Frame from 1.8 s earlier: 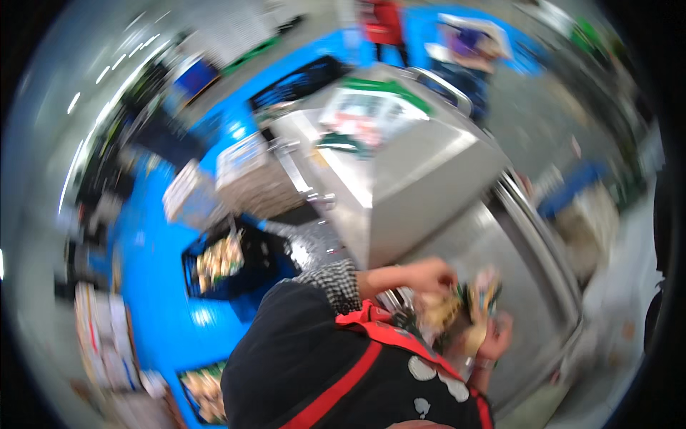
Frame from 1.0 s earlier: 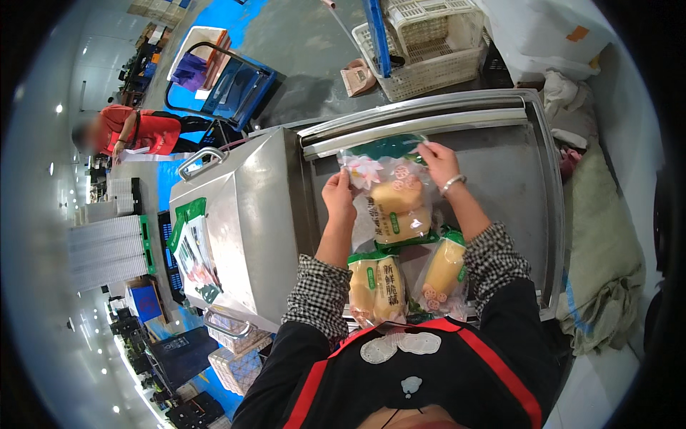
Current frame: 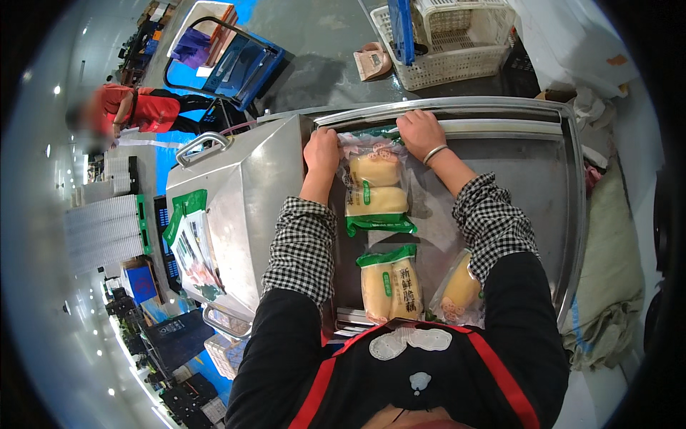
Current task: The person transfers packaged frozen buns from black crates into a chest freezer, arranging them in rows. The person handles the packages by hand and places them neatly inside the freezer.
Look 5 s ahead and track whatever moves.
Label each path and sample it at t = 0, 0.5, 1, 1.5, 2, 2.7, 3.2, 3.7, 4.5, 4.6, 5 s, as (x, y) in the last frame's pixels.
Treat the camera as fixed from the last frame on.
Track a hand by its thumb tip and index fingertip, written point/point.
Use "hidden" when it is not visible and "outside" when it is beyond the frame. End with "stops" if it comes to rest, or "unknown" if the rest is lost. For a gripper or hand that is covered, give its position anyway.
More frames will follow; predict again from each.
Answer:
clear and green food bag with one long piece: (460, 290) (460, 290) (460, 290) (460, 290) (470, 297) (489, 273) (491, 266) (467, 218) (449, 177) stops
left hand: (335, 145)/(332, 137) (386, 203)/(342, 182) (378, 207)/(337, 187) (391, 244)/(378, 220) (415, 304)/(430, 291) (454, 260)/(461, 244) (477, 226)/(479, 211) (428, 174)/(429, 180) (415, 131)/(415, 125) (414, 130)/(414, 124) (403, 125)/(403, 121)
right hand: (405, 128)/(404, 127) (400, 126)/(403, 124) (393, 131)/(395, 124) (472, 224)/(469, 206) (470, 330)/(466, 326) (513, 245)/(530, 225) (526, 258)/(524, 253) (517, 173)/(517, 175) (480, 121)/(480, 119) stops

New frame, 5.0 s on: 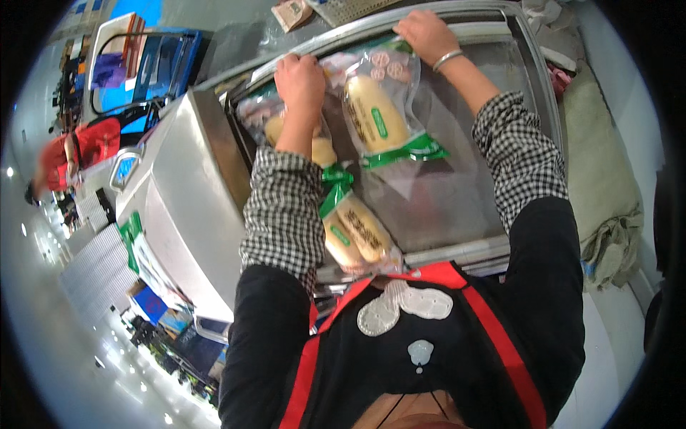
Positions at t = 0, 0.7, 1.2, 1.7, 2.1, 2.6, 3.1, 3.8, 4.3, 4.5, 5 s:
clear and green food bag with one long piece: (381, 109) (354, 94) stops
clear and green food bag with one tapered piece: hidden hidden (493, 345) (487, 340) (529, 377) (493, 250) (480, 192) (466, 79) (471, 80) stops
left hand: (309, 65)/(309, 61) (350, 279)/(348, 266) (318, 242)/(328, 231) (355, 235)/(363, 229) (404, 257)/(415, 252) (473, 218)/(484, 191) (441, 161)/(443, 151) (406, 34)/(390, 38) (400, 36)/(402, 31) (400, 35)/(399, 32) (405, 40)/(401, 37)
right hand: (404, 34)/(405, 30) (430, 251)/(429, 241) (524, 336)/(530, 343) (489, 362)/(485, 367) (518, 389)/(521, 386) (538, 263)/(543, 262) (526, 164)/(525, 152) (484, 17)/(489, 22) (481, 24)/(478, 17) (482, 22)/(478, 16) (498, 16)/outside

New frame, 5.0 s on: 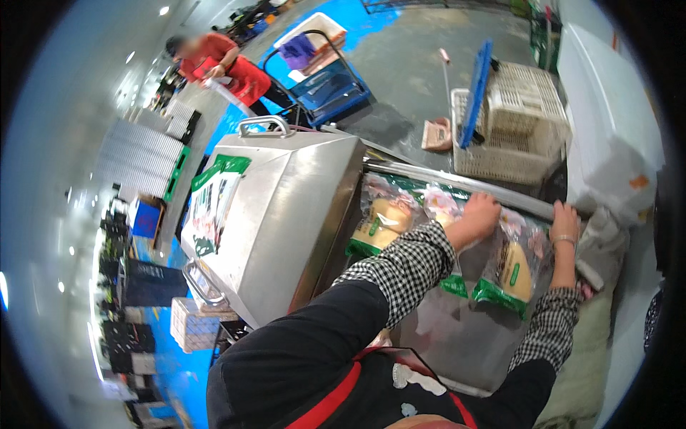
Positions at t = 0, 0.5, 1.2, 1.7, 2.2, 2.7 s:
left hand: (491, 215)/(490, 212) (452, 291)/(461, 275) (491, 295)/(489, 254) (497, 284)/(499, 245) (501, 250)/(504, 213) (500, 239)/(500, 207)
right hand: (559, 225)/(557, 207) (556, 276)/(559, 271) (537, 253)/(536, 254) (544, 256)/(541, 259) (549, 239)/(546, 244) (548, 243)/(553, 245)

